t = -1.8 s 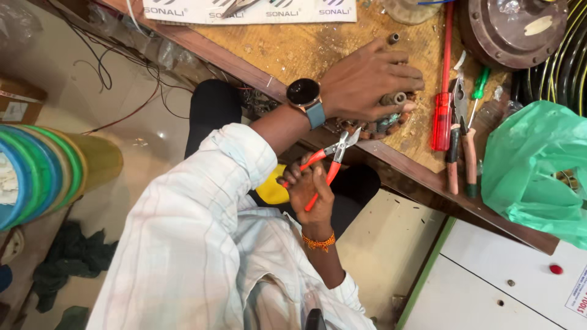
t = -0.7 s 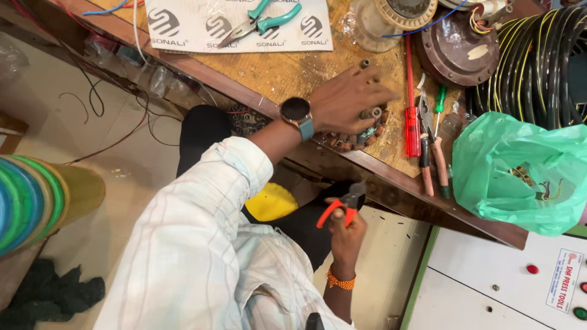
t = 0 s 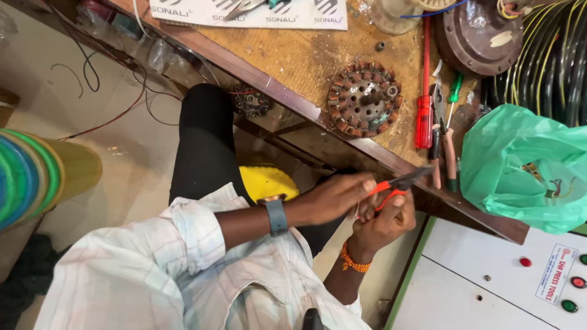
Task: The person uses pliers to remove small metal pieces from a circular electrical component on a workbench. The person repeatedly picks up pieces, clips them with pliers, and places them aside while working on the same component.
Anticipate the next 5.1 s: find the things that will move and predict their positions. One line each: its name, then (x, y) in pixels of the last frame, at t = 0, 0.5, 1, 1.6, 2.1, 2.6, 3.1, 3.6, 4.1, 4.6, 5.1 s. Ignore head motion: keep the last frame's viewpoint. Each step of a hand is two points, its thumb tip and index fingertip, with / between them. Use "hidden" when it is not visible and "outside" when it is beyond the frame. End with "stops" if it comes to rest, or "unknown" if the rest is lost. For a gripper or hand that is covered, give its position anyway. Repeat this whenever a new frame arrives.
red-handled cutting pliers: (394, 187) (353, 167) (351, 160) (343, 152) (336, 149) (336, 150) (336, 152) (331, 152) (328, 158) (354, 179) (392, 183)
left hand: (371, 185)/(369, 198) (338, 168)/(315, 173) (400, 113)/(417, 57) (386, 109)/(402, 71) (369, 103)/(396, 78) (379, 102)/(397, 66) (292, 189)/(286, 187) (369, 119)/(388, 45) (379, 98)/(393, 59) (393, 100)/(412, 54) (360, 180)/(367, 203)
right hand: (404, 198)/(381, 195) (363, 184)/(361, 170) (364, 180)/(357, 164) (353, 170)/(347, 159) (349, 163)/(341, 164) (353, 168)/(338, 157) (337, 171)/(333, 152) (326, 169)/(307, 160) (307, 165)/(307, 165) (345, 184)/(334, 179) (405, 194)/(391, 177)

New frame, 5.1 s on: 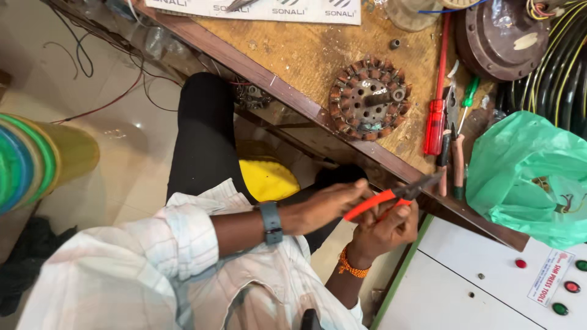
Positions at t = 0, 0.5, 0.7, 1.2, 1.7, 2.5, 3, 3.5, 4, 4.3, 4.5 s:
red-handled cutting pliers: (396, 194) (387, 179) (374, 176) (347, 162) (343, 154) (340, 148) (345, 150) (337, 153) (323, 151) (325, 160) (334, 162)
left hand: (363, 188)/(368, 211) (367, 175)/(347, 207) (357, 173)/(327, 184) (380, 114)/(418, 44) (397, 111)/(416, 70) (386, 108)/(417, 83) (314, 125)/(317, 113) (290, 204)/(284, 193) (410, 109)/(427, 70) (406, 101)/(416, 86) (402, 101)/(416, 85)
right hand: (410, 210)/(395, 188) (391, 193)/(386, 179) (383, 197)/(382, 181) (362, 180)/(351, 165) (360, 170)/(337, 169) (352, 170)/(346, 162) (350, 184)/(360, 158) (325, 171)/(298, 154) (310, 166)/(295, 157) (307, 159)/(303, 162) (320, 164)/(320, 164)

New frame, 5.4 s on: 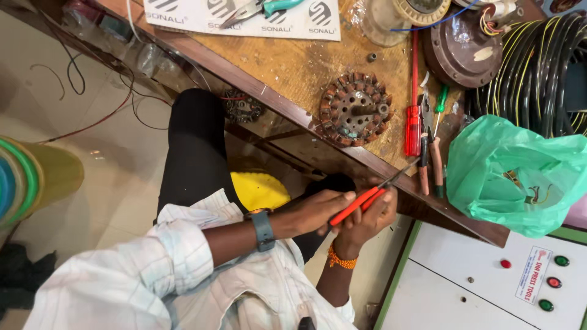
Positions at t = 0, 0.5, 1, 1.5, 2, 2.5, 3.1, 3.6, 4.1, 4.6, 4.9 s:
red-handled cutting pliers: (374, 192) (334, 165) (338, 167) (344, 159) (342, 166) (336, 164) (328, 174) (335, 170) (336, 165) (321, 154) (332, 160)
left hand: (346, 196)/(346, 220) (310, 178)/(306, 206) (321, 143)/(309, 115) (371, 108)/(386, 76) (367, 107)/(391, 72) (371, 114)/(392, 78) (366, 109)/(391, 81) (366, 106)/(388, 82) (369, 108)/(393, 83) (365, 105)/(392, 83) (366, 106)/(391, 87)
right hand: (392, 195)/(370, 185) (339, 176)/(334, 164) (351, 183)/(336, 168) (359, 172)/(344, 157) (356, 178)/(340, 165) (350, 175)/(334, 162) (343, 182)/(323, 182) (350, 178)/(332, 177) (343, 175)/(333, 174) (328, 163)/(323, 161) (348, 175)/(340, 171)

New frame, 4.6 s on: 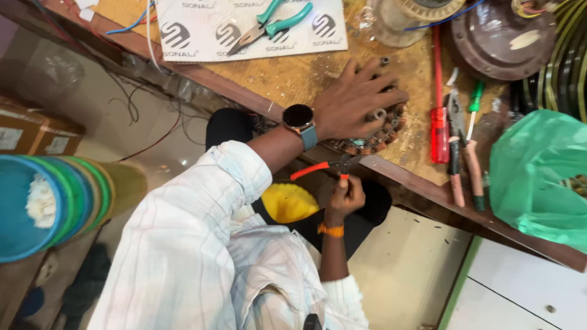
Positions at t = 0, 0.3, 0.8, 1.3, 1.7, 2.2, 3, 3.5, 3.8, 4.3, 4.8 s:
red-handled cutting pliers: (338, 169) (345, 176) (339, 178) (343, 179) (342, 183) (344, 181) (330, 172) (328, 172) (328, 180) (347, 185) (353, 238)
round copper-wound fan stator: (367, 119) (367, 119) (367, 119) (367, 119) (367, 119) (367, 119) (367, 119) (367, 119) (367, 119) (367, 119) (355, 127)
left hand: (376, 117)/(403, 91) (377, 118)/(403, 96) (381, 123)/(402, 97) (379, 126)/(402, 98) (381, 125)/(403, 97) (382, 125)/(401, 94) (378, 121)/(404, 101) (381, 120)/(403, 102) (381, 123)/(403, 104) (382, 122)/(408, 104) (361, 125)/(370, 82)
right hand: (344, 179)/(341, 176) (361, 192)/(354, 188) (344, 195)/(346, 177) (341, 197)/(333, 175) (340, 200)/(331, 174) (345, 198)/(330, 175) (332, 188)/(311, 164) (317, 186)/(309, 178) (310, 181)/(312, 179) (333, 191)/(338, 186) (350, 238)/(343, 232)

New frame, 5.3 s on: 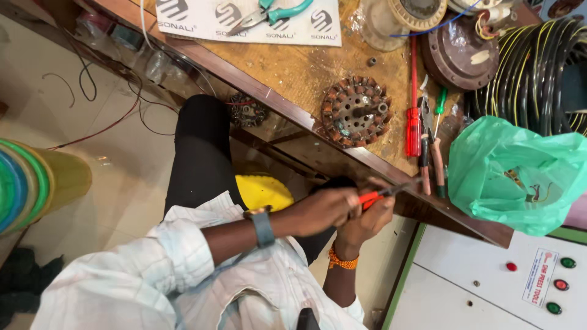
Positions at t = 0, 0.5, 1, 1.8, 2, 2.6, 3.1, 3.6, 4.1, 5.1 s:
red-handled cutting pliers: (378, 195) (344, 178) (339, 170) (334, 160) (336, 162) (324, 166) (322, 157) (334, 164) (338, 167) (335, 160)
left hand: (347, 199)/(353, 204) (318, 177)/(308, 187) (356, 125)/(376, 72) (372, 106)/(382, 79) (373, 102)/(382, 78) (362, 121)/(380, 83) (375, 117)/(392, 82) (378, 116)/(387, 84) (375, 110)/(391, 80) (376, 108)/(389, 86)
right hand: (391, 202)/(367, 184) (353, 200)/(349, 187) (353, 189)/(348, 172) (350, 181)/(341, 167) (346, 178)/(337, 170) (335, 177)/(320, 176) (329, 170)/(317, 160) (336, 179)/(341, 167) (339, 187)/(340, 169) (342, 180)/(337, 163)

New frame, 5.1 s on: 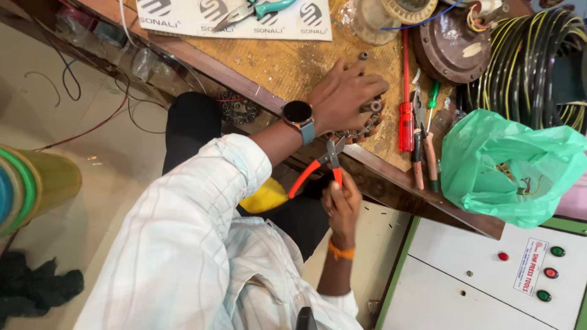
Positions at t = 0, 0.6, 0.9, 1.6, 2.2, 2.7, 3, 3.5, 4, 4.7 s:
red-handled cutting pliers: (327, 162) (321, 158) (322, 160) (333, 167) (401, 164) (393, 135) stops
round copper-wound fan stator: (350, 110) (350, 110) (350, 110) (350, 110) (350, 110) (350, 110) (350, 110) (350, 110) (377, 117) (434, 228)
left hand: (368, 107)/(381, 85) (371, 104)/(382, 82) (370, 105)/(384, 81) (368, 110)/(385, 80) (374, 107)/(388, 85) (363, 91)/(371, 65) (342, 106)/(347, 93) (390, 59)/(385, 50) (393, 137)/(396, 118) (412, 22)/(396, 15)
right hand: (334, 182)/(329, 165) (320, 177)/(299, 157) (319, 172)/(300, 163) (315, 172)/(312, 177) (386, 168)/(409, 153) (402, 183)/(395, 183) (380, 203)/(374, 201) (379, 216)/(372, 214) (399, 196)/(383, 176) (465, 264)/(449, 196)

